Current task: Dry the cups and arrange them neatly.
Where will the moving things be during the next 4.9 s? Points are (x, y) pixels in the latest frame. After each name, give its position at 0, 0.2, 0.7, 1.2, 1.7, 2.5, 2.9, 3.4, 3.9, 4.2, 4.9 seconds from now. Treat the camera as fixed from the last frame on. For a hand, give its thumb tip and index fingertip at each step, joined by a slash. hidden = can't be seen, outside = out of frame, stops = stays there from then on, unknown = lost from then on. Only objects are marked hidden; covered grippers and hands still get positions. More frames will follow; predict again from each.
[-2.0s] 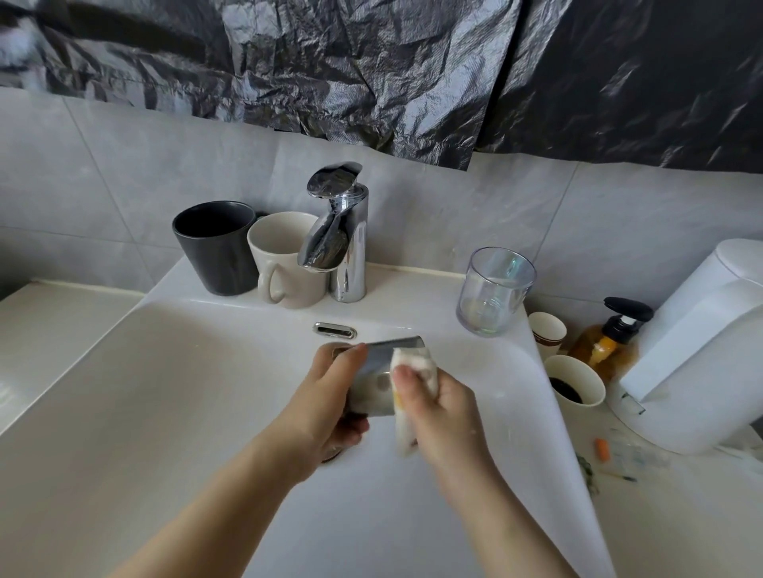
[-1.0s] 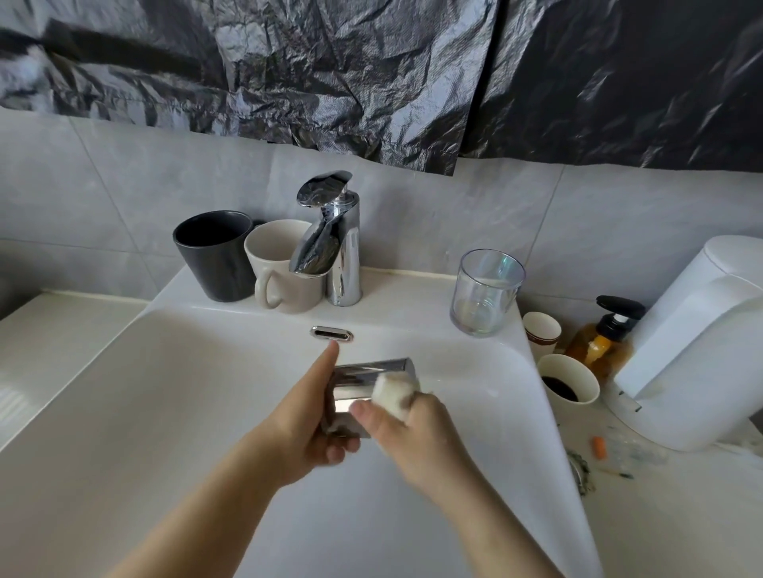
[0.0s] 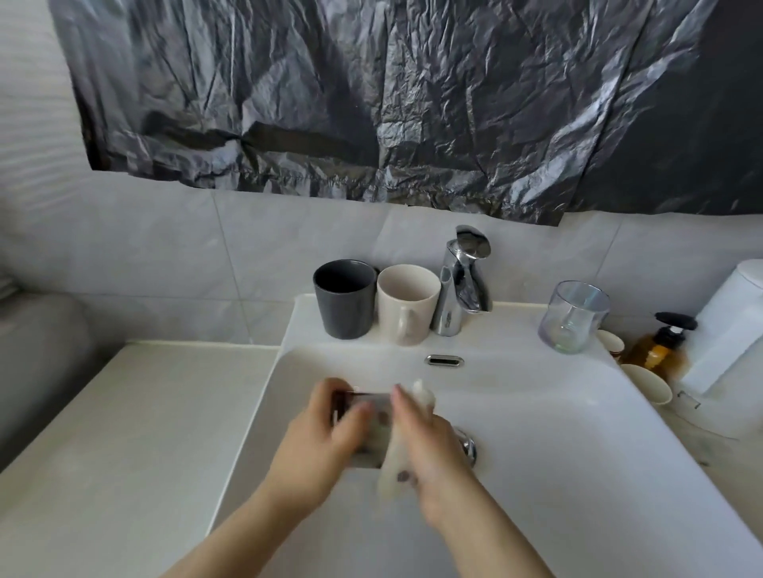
smoky gray glass cup: (372, 429) (365, 429) (370, 453) (370, 452) (366, 531) (300, 429) (191, 386) (230, 417) (222, 413) stops
cream patterned cloth: (402, 441) (401, 438) (410, 460) (403, 448) (378, 462) (386, 459) (292, 400) (295, 417) (308, 428) (371, 422) (637, 468)
left hand: (370, 394)/(359, 396) (369, 423)/(361, 395) (376, 447)/(368, 419) (356, 407)/(375, 436) (395, 526)/(397, 471) (311, 430)/(287, 385) (227, 382)/(174, 352) (249, 430)/(217, 394) (235, 413)/(210, 377) (295, 373)/(292, 346) (555, 416)/(543, 400)
right hand: (383, 384)/(374, 412) (389, 383)/(384, 410) (382, 412)/(374, 433) (376, 426)/(386, 454) (346, 459)/(360, 478) (382, 411)/(379, 421) (287, 373)/(286, 375) (294, 393)/(291, 396) (311, 397)/(306, 401) (372, 386)/(368, 393) (626, 423)/(639, 434)

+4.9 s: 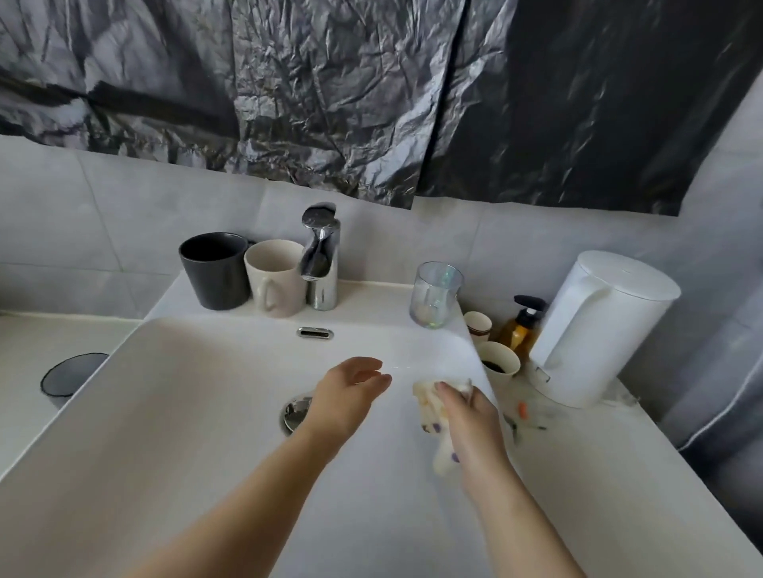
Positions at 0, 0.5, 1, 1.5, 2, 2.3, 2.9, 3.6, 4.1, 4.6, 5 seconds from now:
clear iridescent glass cup: (435, 294) (435, 294) (424, 307) (335, 388) (326, 395) (332, 369) (328, 386) (347, 392) (322, 397) (352, 399) (344, 393)
cream patterned cloth: (436, 418) (452, 358) (439, 371) (390, 409) (387, 412) (386, 403) (343, 375) (362, 359) (337, 366) (362, 354) (360, 349)
left hand: (385, 378)/(384, 365) (442, 303)/(405, 275) (452, 316)/(415, 285) (343, 430)/(338, 360) (290, 387)/(332, 363) (355, 393)/(324, 352) (326, 339)/(336, 357) (332, 338)/(345, 362) (331, 328)/(343, 362) (329, 344)/(346, 364) (324, 333)/(345, 364)
right hand: (437, 381)/(440, 388) (460, 327)/(465, 334) (444, 345)/(440, 351) (390, 382)/(392, 391) (402, 367)/(388, 384) (419, 357)/(384, 370) (333, 354)/(349, 325) (348, 350)/(349, 330) (320, 372)/(338, 330) (360, 339)/(357, 318) (350, 339)/(351, 314)

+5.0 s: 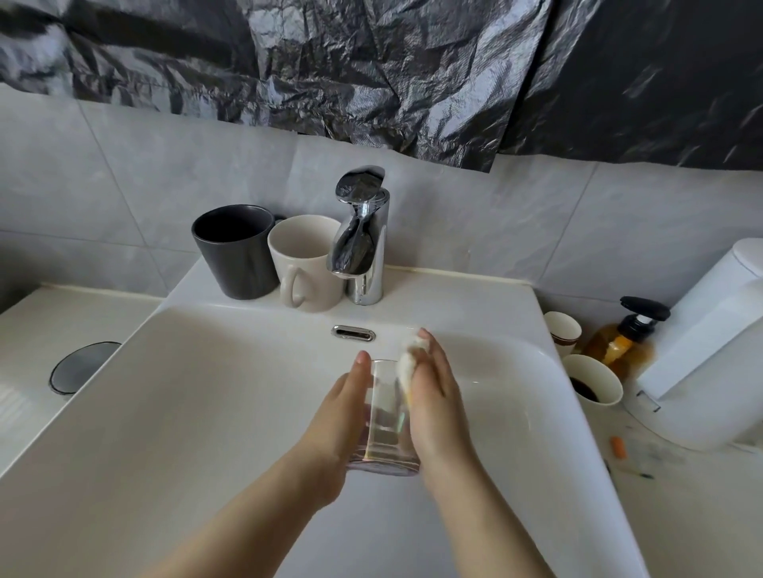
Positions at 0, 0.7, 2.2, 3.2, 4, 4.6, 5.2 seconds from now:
clear iridescent glass cup: (386, 418) (377, 412) (387, 415) (380, 399) (380, 398) (359, 412) (378, 409)
cream patterned cloth: (409, 367) (397, 383) (422, 392) (428, 371) (425, 366) (376, 393) (411, 383)
left hand: (363, 342)/(388, 377) (351, 344)/(378, 371) (360, 340)/(394, 369) (367, 329)/(384, 355) (356, 332)/(388, 363) (357, 337)/(396, 364) (369, 348)/(403, 372)
right hand: (396, 354)/(399, 318) (381, 361)/(387, 324) (407, 361)/(381, 360) (416, 356)/(402, 345) (408, 357)/(401, 350) (359, 375)/(388, 324) (394, 372)/(379, 378)

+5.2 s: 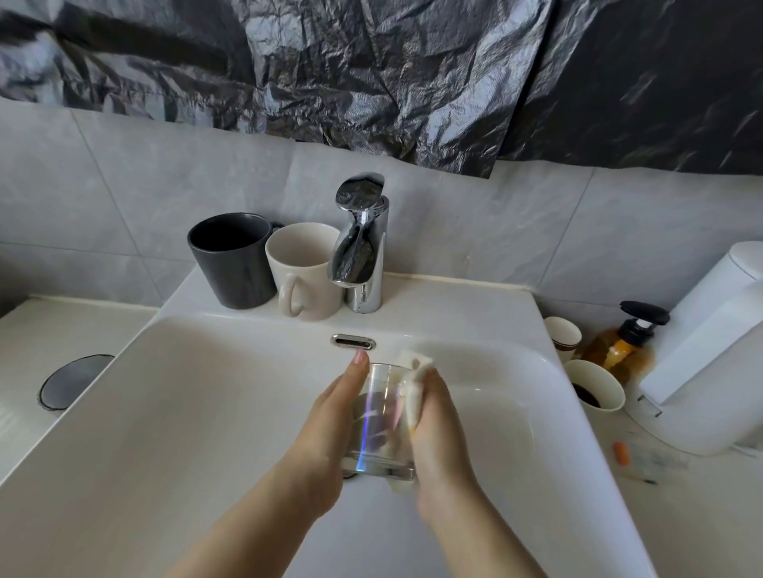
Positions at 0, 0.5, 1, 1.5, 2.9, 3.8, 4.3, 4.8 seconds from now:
clear iridescent glass cup: (380, 421) (367, 418) (359, 417) (370, 408) (366, 402) (377, 396) (349, 404) (356, 413)
cream patterned cloth: (414, 393) (390, 399) (377, 387) (410, 391) (388, 395) (391, 454) (385, 392) (391, 397)
left hand: (370, 358)/(405, 382) (368, 354)/(389, 384) (365, 351)/(375, 372) (346, 342)/(387, 382) (381, 346)/(385, 366) (376, 370)/(370, 361) (358, 355)/(364, 373) (368, 368)/(378, 387)
right hand: (397, 383)/(381, 389) (386, 386)/(401, 337) (368, 398)/(385, 327) (398, 366)/(374, 353) (382, 370)/(371, 351) (406, 363)/(359, 383) (370, 386)/(374, 359) (376, 395)/(379, 371)

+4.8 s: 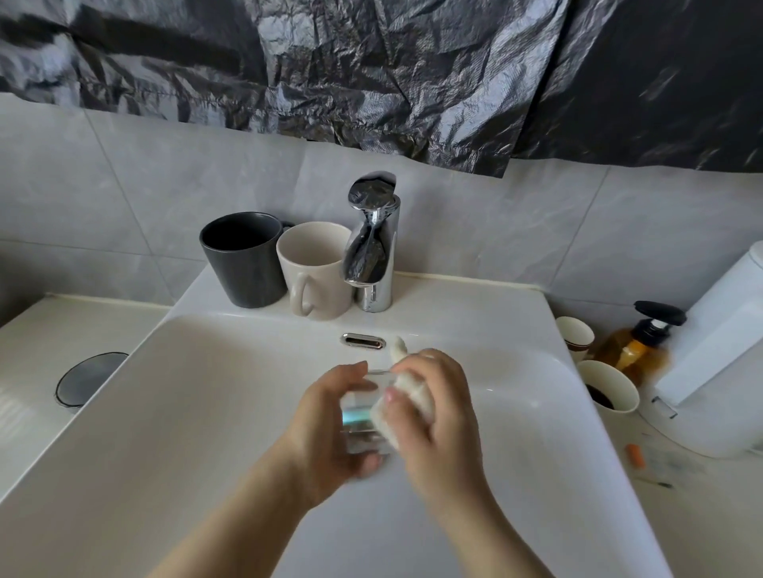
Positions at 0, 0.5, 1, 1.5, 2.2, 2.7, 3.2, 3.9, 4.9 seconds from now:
clear iridescent glass cup: (367, 412) (370, 421) (397, 404) (388, 460) (386, 399) (363, 389) (396, 405) (393, 400) (387, 403)
cream patterned cloth: (403, 397) (406, 403) (398, 471) (431, 392) (427, 410) (392, 400) (408, 438) (401, 418) (386, 407)
left hand: (380, 367)/(389, 387) (384, 375)/(387, 388) (413, 406)/(375, 329) (409, 410)/(415, 426) (392, 367)/(386, 369) (341, 339)/(358, 373) (389, 371)/(388, 350) (388, 356)/(395, 357) (373, 339)/(396, 372)
right hand: (389, 394)/(390, 370) (395, 393)/(388, 387) (403, 393)/(380, 398) (459, 345)/(445, 371) (401, 378)/(401, 391) (366, 399)/(378, 382) (391, 420)/(368, 385) (362, 447)/(347, 392) (372, 447)/(342, 417)

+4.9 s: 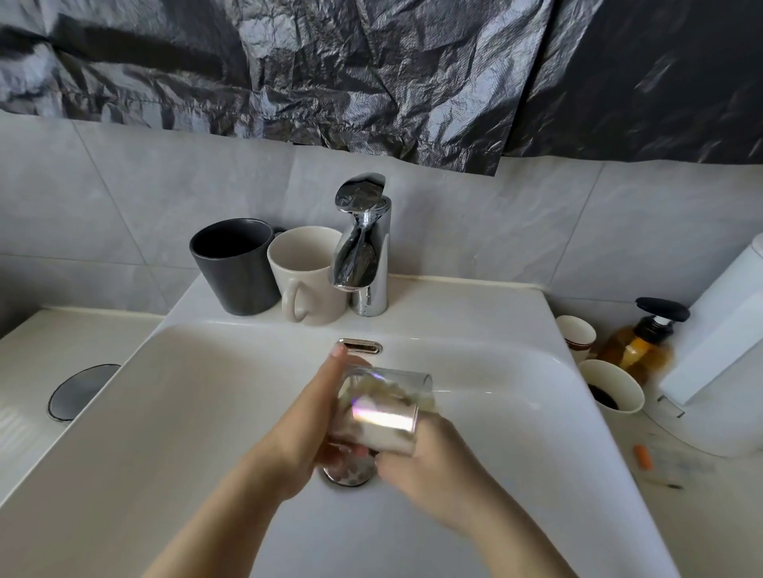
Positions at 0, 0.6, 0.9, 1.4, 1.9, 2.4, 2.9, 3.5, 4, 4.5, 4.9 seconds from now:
clear iridescent glass cup: (383, 410) (385, 412) (385, 406) (383, 408) (382, 408) (382, 409) (386, 401) (394, 400) (382, 437) (358, 389) (363, 381)
cream patterned cloth: (381, 415) (393, 431) (379, 415) (377, 420) (378, 420) (378, 417) (385, 413) (424, 410) (426, 401) (391, 392) (402, 438)
left hand: (366, 344)/(392, 377) (386, 367)/(382, 359) (369, 346)/(394, 377) (363, 355)/(382, 356) (375, 363)/(379, 361) (378, 364)/(379, 366) (377, 361)/(386, 359) (392, 400)/(379, 354) (394, 444)/(399, 429) (379, 391)/(387, 387) (390, 407)/(360, 356)
right hand: (368, 456)/(336, 426) (379, 462)/(342, 403) (366, 458)/(342, 410) (363, 456)/(327, 391) (362, 462)/(332, 392) (364, 462)/(346, 397) (368, 453)/(346, 412) (404, 418)/(388, 388) (386, 417)/(398, 404) (393, 387)/(367, 347) (419, 375)/(370, 379)

